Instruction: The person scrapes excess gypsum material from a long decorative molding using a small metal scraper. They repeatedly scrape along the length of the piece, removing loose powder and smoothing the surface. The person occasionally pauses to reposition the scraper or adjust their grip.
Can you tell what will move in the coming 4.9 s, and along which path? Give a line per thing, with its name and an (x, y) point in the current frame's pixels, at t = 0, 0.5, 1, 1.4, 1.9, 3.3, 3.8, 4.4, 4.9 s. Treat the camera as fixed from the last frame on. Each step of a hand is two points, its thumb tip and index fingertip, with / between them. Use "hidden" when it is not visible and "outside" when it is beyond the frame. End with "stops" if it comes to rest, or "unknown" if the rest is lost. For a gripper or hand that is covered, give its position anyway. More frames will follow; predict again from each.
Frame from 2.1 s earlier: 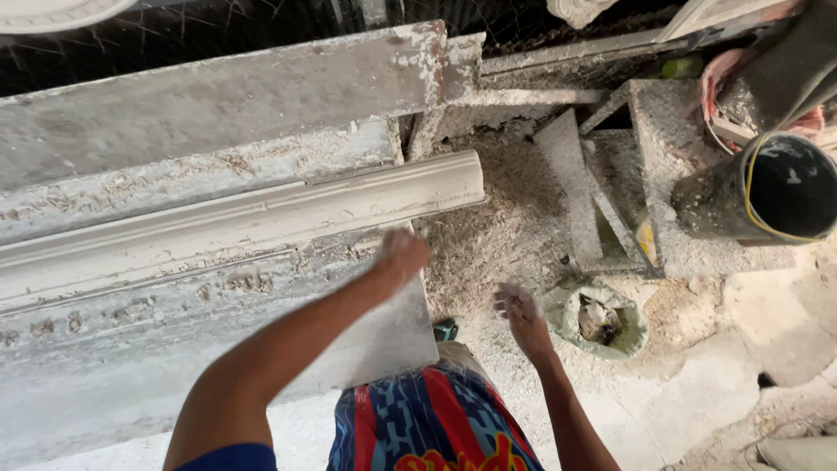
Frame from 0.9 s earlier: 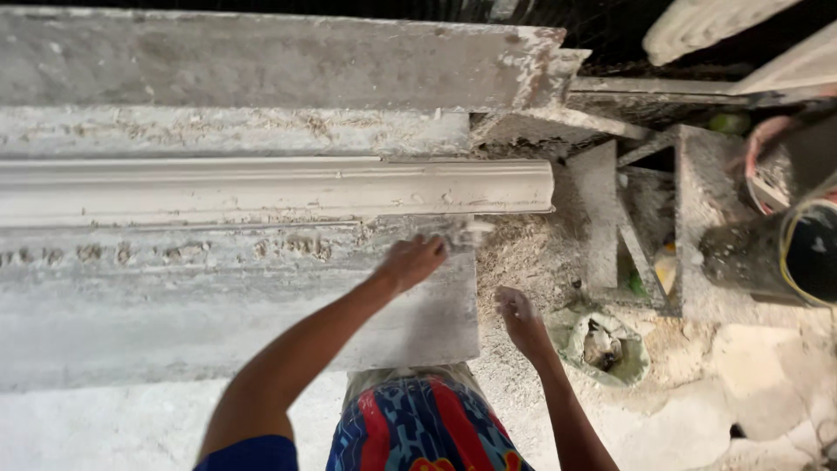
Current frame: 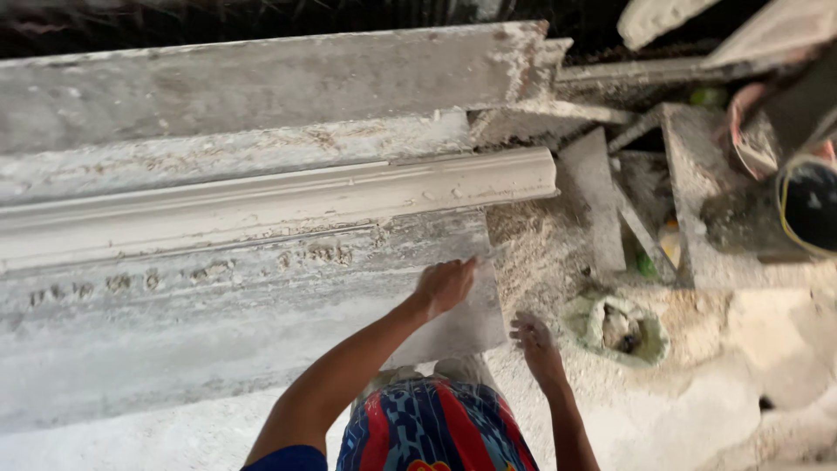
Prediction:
small metal scraper: (476, 262) (410, 287) (320, 385) outside outside outside outside outside outside
left hand: (468, 279)/(471, 267) (396, 288)/(401, 293) (329, 412)/(322, 402) outside outside outside outside outside outside
right hand: (523, 326)/(517, 314) (511, 276)/(502, 269) (358, 306)/(369, 307) (177, 420)/(177, 410) outside/(25, 443) outside outside outside outside

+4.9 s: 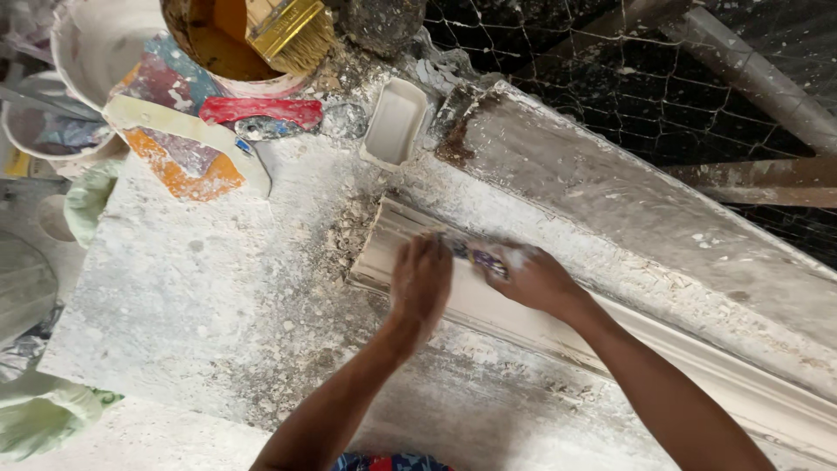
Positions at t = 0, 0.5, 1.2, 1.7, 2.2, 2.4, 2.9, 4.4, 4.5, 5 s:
small metal scraper: (471, 254) (424, 226) (429, 221) (414, 230) (411, 212) (387, 209) (450, 237) (655, 329) (658, 325) (692, 336)
left hand: (436, 263)/(438, 246) (391, 239)/(397, 213) (434, 251)/(432, 238) (373, 225)/(395, 215) (349, 193)/(399, 194) (318, 186)/(372, 189) (400, 217)/(443, 220) (625, 311)/(626, 308) (634, 314)/(631, 317) (665, 323)/(665, 320)
right hand: (476, 269)/(474, 242) (436, 250)/(433, 220) (460, 326)/(452, 322) (592, 385)/(615, 382) (594, 389)/(617, 383) (592, 388)/(611, 380) (589, 387)/(613, 381) (608, 395)/(637, 391) (603, 392)/(633, 389) (691, 418)/(713, 412)

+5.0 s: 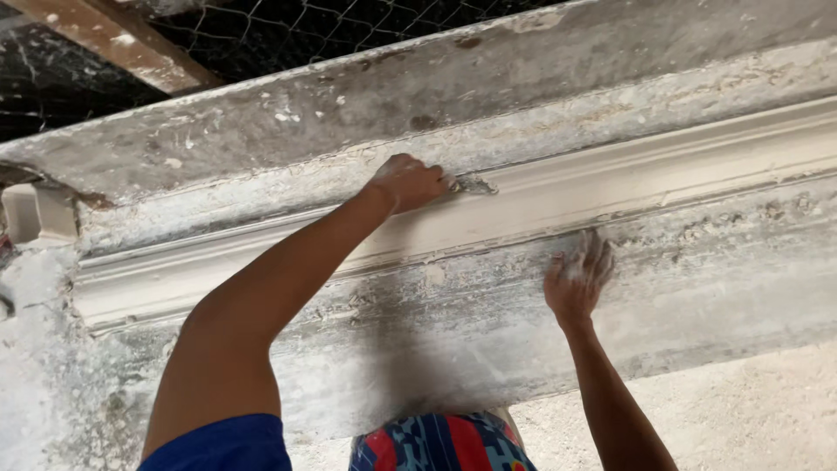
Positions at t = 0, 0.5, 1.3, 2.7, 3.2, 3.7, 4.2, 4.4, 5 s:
small metal scraper: (462, 184) (524, 176) (581, 154) (616, 153) (685, 131) (782, 115) outside (822, 108) outside
left hand: (420, 192)/(431, 189) (496, 179)/(489, 184) (543, 157)/(558, 152) (567, 155)/(600, 143) (650, 141)/(665, 130) (733, 122)/(766, 106) (812, 107)/(823, 102) (786, 108)/(797, 106) (816, 103)/(825, 99)
right hand: (560, 252)/(586, 231) (562, 256)/(590, 235) (637, 255)/(658, 226) (740, 206)/(763, 181) (769, 212)/(806, 180) outside outside stops

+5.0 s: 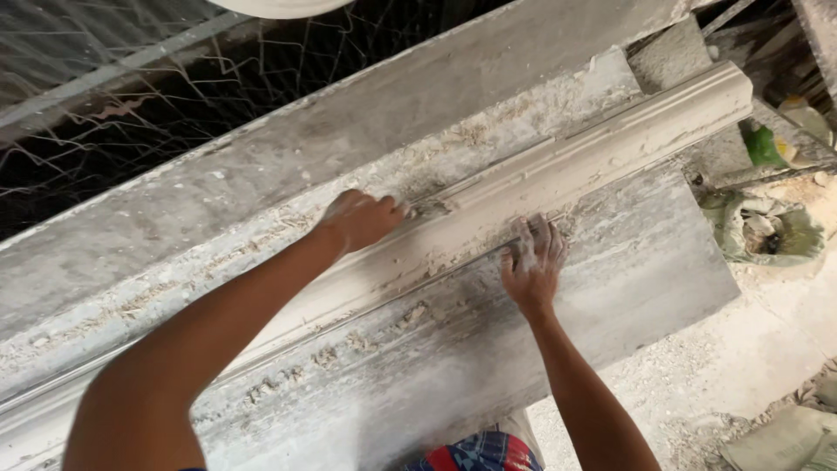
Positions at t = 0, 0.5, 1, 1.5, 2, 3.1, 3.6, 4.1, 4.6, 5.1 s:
small metal scraper: (418, 211) (444, 190) (479, 176) (520, 158) (621, 73) (385, 375) outside outside outside outside
left hand: (385, 216)/(401, 206) (414, 199)/(429, 184) (468, 174)/(450, 182) (490, 175)/(504, 156) (611, 78)/(621, 80) (402, 395)/(400, 389) outside outside outside outside
right hand: (508, 249)/(522, 219) (537, 258)/(553, 227) (627, 187)/(642, 160) (624, 194)/(643, 164) (631, 201)/(645, 167) (506, 244)/(501, 236) (281, 445)/(309, 434) (155, 452)/(161, 441) outside outside

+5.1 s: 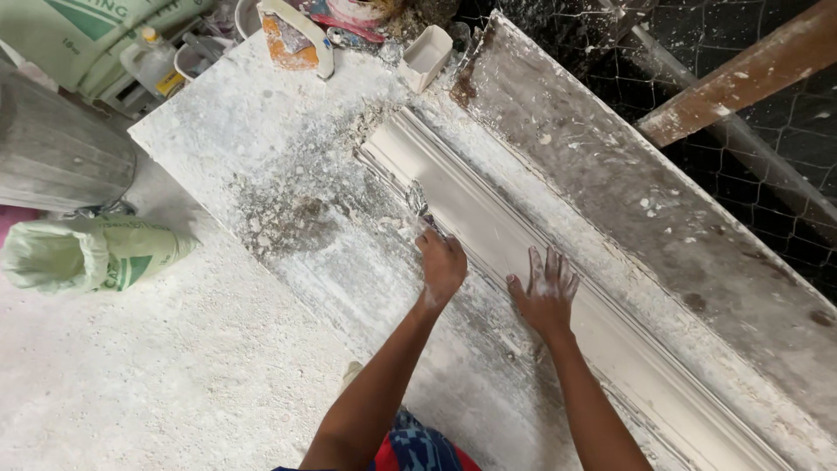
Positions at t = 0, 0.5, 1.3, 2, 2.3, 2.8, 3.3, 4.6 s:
small metal scraper: (424, 212) (425, 209) (406, 192) (421, 250) (386, 242) (371, 167) (400, 193) (478, 259)
left hand: (452, 234)/(436, 230) (459, 232)/(436, 229) (432, 194)/(425, 203) (417, 280)/(416, 270) (372, 255)/(373, 242) (343, 160)/(354, 162) (367, 190)/(381, 193) (455, 259)/(447, 262)
right hand: (509, 277)/(533, 250) (508, 285)/(531, 258) (507, 286)/(530, 258) (518, 285)/(539, 260) (523, 374)/(553, 364) (516, 350)/(555, 358) (510, 347)/(552, 360) (477, 338)/(542, 352)

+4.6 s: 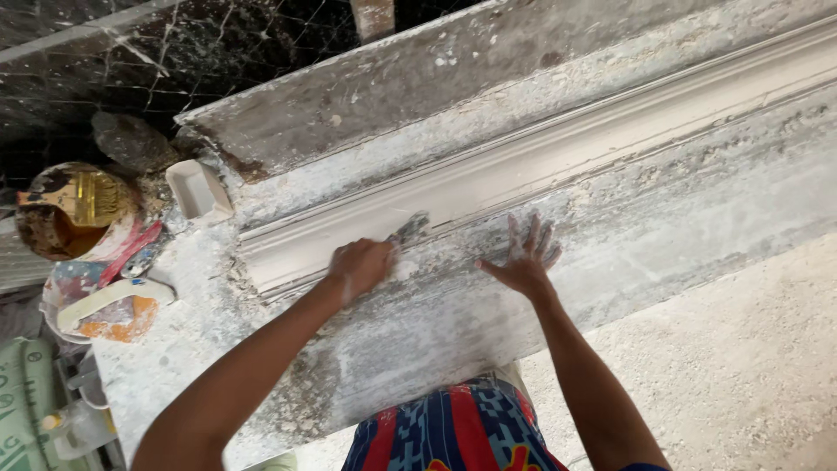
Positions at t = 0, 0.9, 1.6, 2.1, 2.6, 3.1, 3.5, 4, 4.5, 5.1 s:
small metal scraper: (403, 234) (432, 218) (568, 171) (577, 168) (616, 153) (648, 139) (735, 106) (779, 90) (789, 91) outside
left hand: (393, 256)/(393, 263) (422, 239)/(426, 233) (556, 199)/(554, 203) (567, 191)/(559, 194) (609, 175)/(606, 168) (640, 163)/(633, 162) (719, 131)/(714, 132) (761, 114)/(753, 119) (777, 116)/(770, 115) (828, 96)/(820, 100)
right hand: (473, 264)/(513, 211) (626, 171)/(649, 147) (631, 174)/(650, 150) (630, 174)/(648, 150) (766, 129)/(773, 121) (789, 113)/(796, 91) (791, 113)/(801, 89) (790, 128)/(795, 104) outside outside

